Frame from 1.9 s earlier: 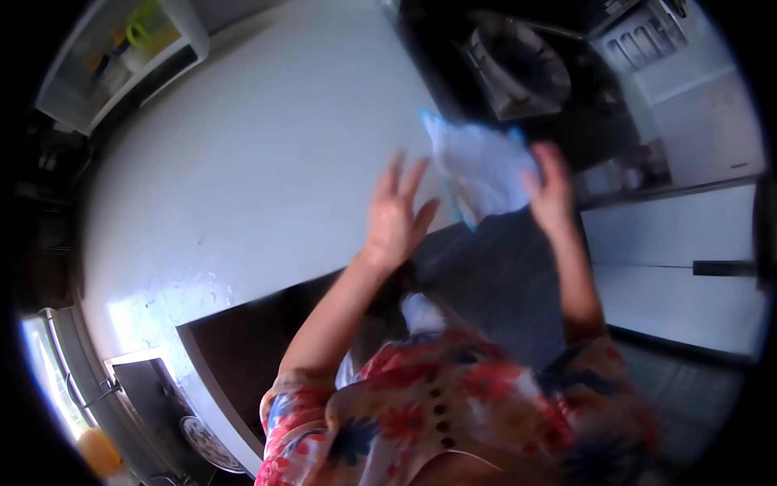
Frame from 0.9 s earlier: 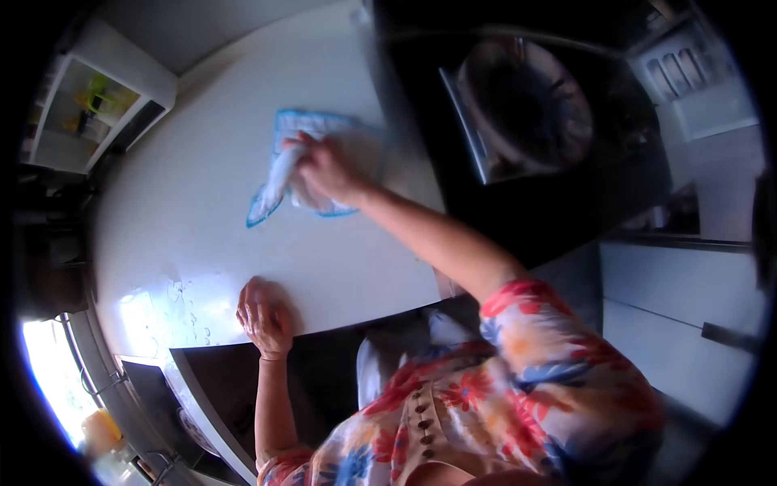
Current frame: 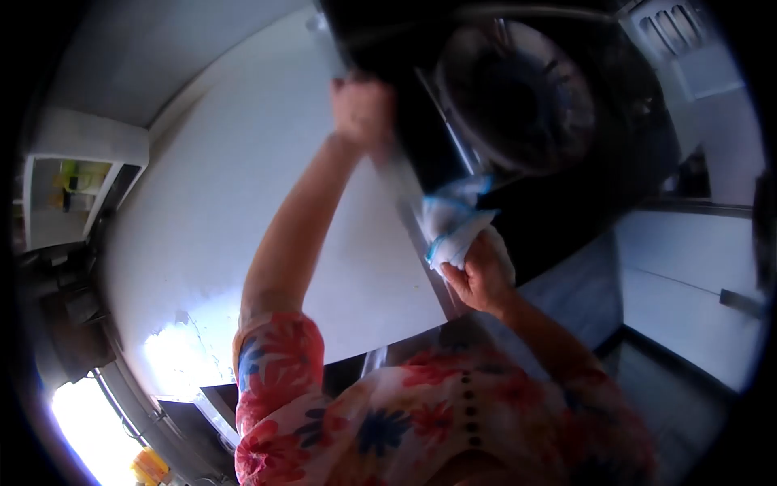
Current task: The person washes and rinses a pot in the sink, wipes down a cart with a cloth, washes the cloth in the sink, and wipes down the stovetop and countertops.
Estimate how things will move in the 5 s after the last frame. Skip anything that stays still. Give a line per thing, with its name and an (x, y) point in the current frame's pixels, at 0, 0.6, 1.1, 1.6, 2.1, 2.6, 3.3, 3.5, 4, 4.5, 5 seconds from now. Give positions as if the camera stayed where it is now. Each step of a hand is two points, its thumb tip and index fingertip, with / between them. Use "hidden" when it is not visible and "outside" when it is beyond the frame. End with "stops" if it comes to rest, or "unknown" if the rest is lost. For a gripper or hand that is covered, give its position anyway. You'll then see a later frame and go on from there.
white cloth with blue trim: (459, 225) (467, 220) (466, 221) (461, 224) (455, 228) (457, 231) (437, 224) (437, 228) (430, 220) (422, 230) (421, 230)
left hand: (382, 103)/(380, 100) (384, 68)/(382, 65) (388, 68)/(384, 67) (389, 79)/(392, 77) (365, 98)/(366, 95) (386, 91)/(386, 90) (268, 229)/(269, 228) (278, 233)/(279, 233) (394, 282)/(395, 280) (318, 281)/(319, 280) (233, 318)/(235, 316)
right hand: (443, 267)/(448, 246) (444, 266)/(468, 239) (443, 265)/(467, 238) (442, 267)/(452, 243) (440, 266)/(446, 247) (437, 272)/(446, 248) (434, 260)/(441, 244) (431, 258)/(438, 243) (424, 255)/(429, 239) (417, 255)/(420, 237) (419, 250)/(424, 233)

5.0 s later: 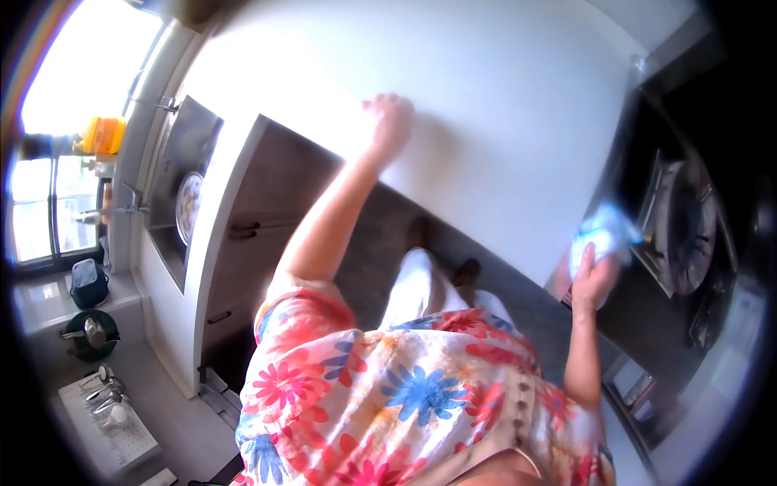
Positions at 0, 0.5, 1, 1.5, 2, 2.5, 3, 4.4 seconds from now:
white cloth with blue trim: (602, 238) (607, 234) (611, 234) (615, 230) (612, 232) (604, 217) (612, 162) (689, 359)
left hand: (403, 110)/(403, 111) (253, 82)/(253, 84) (208, 99)/(210, 98) (198, 153)/(200, 146) (200, 139)/(204, 139) (448, 141)/(457, 136) (624, 188)/(632, 159) (675, 382)/(685, 373)
right hand: (590, 246)/(597, 241) (592, 237)/(602, 237) (597, 233)/(609, 240) (600, 229)/(612, 239) (597, 230)/(611, 236) (559, 251)/(576, 233) (628, 332)/(633, 325) (639, 442)/(641, 438)

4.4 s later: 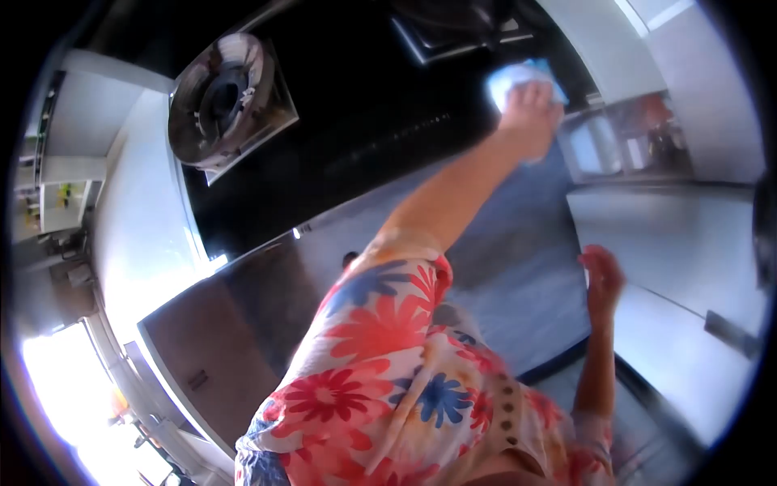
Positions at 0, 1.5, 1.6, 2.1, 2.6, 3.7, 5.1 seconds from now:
white cloth with blue trim: (524, 87) (349, 20) (365, 37) (377, 82) (470, 78) (394, 62) (585, 45)
left hand: (549, 131)/(552, 104) (374, 28)/(371, 11) (398, 48)/(393, 27) (409, 93)/(402, 67) (502, 103)/(491, 71) (427, 67)/(406, 41) (610, 75)/(602, 50)
right hand: (596, 255)/(590, 249) (584, 69)/(593, 57) (584, 69)/(593, 57) (583, 68)/(593, 57) (586, 69)/(595, 58) (585, 69)/(593, 56) (635, 214)/(633, 208)

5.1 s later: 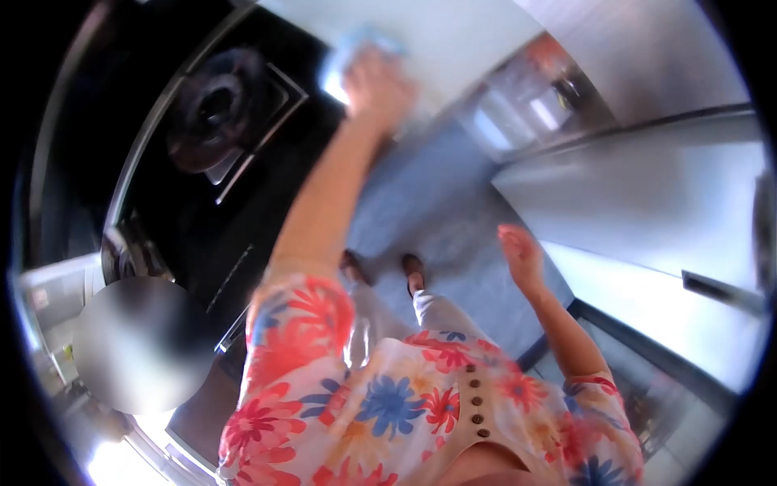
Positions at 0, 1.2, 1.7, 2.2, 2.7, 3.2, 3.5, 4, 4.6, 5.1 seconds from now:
white cloth with blue trim: (362, 68) (321, 172) (373, 50) (214, 252) (172, 404) (195, 260) (192, 177) (205, 27) (154, 138) (118, 254)
left hand: (409, 83)/(391, 55) (292, 291)/(275, 213) (335, 334)/(336, 315) (276, 361)/(275, 345) (248, 399)/(245, 389) (214, 354)/(198, 336) (216, 334)/(201, 315) (170, 366)/(165, 364) stops
right hand: (503, 237)/(501, 228) (329, 127)/(323, 123) (370, 70)/(368, 45) (232, 282)/(208, 265) (176, 400)/(176, 399) (173, 233)/(167, 231) (168, 123)/(162, 142) (185, 31)/(205, 22) (145, 147)/(152, 143) (119, 270)/(120, 264)

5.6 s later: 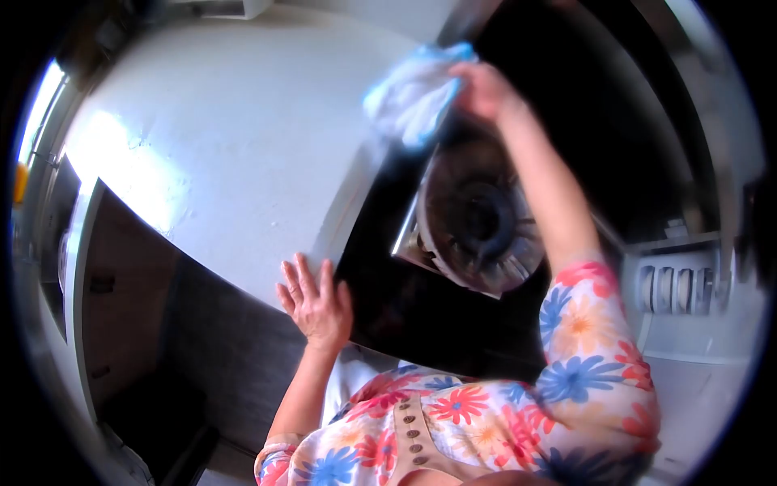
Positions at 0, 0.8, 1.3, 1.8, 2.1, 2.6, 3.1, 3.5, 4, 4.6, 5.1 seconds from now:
white cloth with blue trim: (416, 95) (291, 169) (270, 212) (437, 162) (634, 220) (546, 198) (558, 221) (552, 209) (486, 323) (238, 191) (335, 263)
left hand: (339, 285)/(327, 262) (326, 285)/(317, 268) (255, 214)/(250, 211) (221, 182)/(221, 165) (244, 189)/(233, 193) (297, 250)/(281, 232) (290, 249)/(276, 231) (295, 250)/(283, 234) (281, 266)/(276, 246) (200, 313)/(194, 298) (258, 272)/(259, 265)
right hand: (451, 68)/(437, 62) (291, 151)/(285, 151) (274, 209)/(266, 209) (538, 133)/(516, 113) (662, 219)/(656, 205) (534, 177)/(535, 179) (536, 217)/(535, 217) (532, 212)/(533, 212) (458, 307)/(462, 308) (246, 161)/(242, 156) (376, 239)/(339, 220)

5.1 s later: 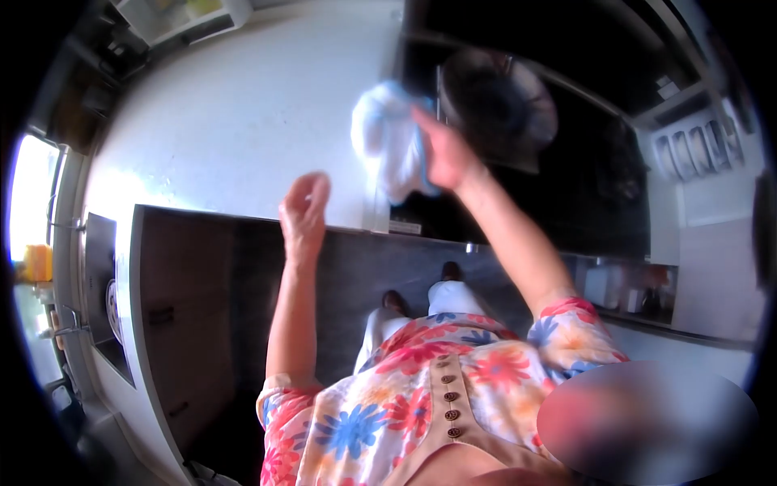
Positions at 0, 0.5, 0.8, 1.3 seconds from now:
white cloth with blue trim: (391, 140) (421, 130) (415, 120) (326, 114)
left hand: (324, 183)/(322, 181) (407, 179)/(399, 173) (384, 169)/(378, 164) (215, 226)/(216, 223)
right hand: (417, 104)/(384, 107) (449, 99)/(419, 98) (440, 87)/(412, 86) (309, 126)/(320, 117)

